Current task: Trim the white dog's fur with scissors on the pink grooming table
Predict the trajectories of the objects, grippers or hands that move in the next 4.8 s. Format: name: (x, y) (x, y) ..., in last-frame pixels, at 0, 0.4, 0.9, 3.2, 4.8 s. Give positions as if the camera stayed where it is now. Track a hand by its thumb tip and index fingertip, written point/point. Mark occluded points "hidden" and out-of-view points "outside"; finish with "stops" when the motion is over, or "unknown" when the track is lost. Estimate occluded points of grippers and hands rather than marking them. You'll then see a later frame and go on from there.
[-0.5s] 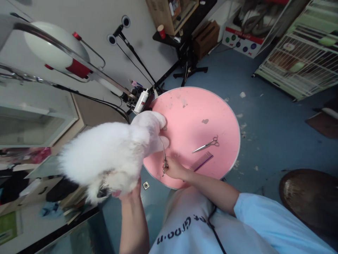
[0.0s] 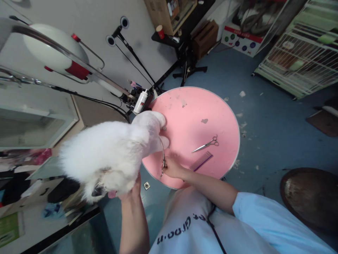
curved silver scissors: (164, 158) (165, 158) (166, 157) (168, 156) (174, 152)
left hand: (110, 188)/(112, 158) (110, 187)/(113, 157) (110, 186)/(112, 156) (119, 166)/(113, 156) (109, 172)/(112, 160)
right hand: (163, 171)/(162, 166) (163, 170)/(162, 167) (164, 168)/(164, 165) (163, 165)/(165, 161) (174, 162)/(174, 158)

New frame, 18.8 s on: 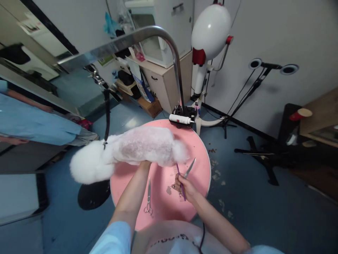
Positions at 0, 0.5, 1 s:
curved silver scissors: (186, 174) (192, 175) (202, 182)
purple grooming comb: (181, 181) (186, 174) (190, 170)
right hand: (180, 176)/(180, 180) (185, 173)/(183, 177) (192, 179)/(193, 186)

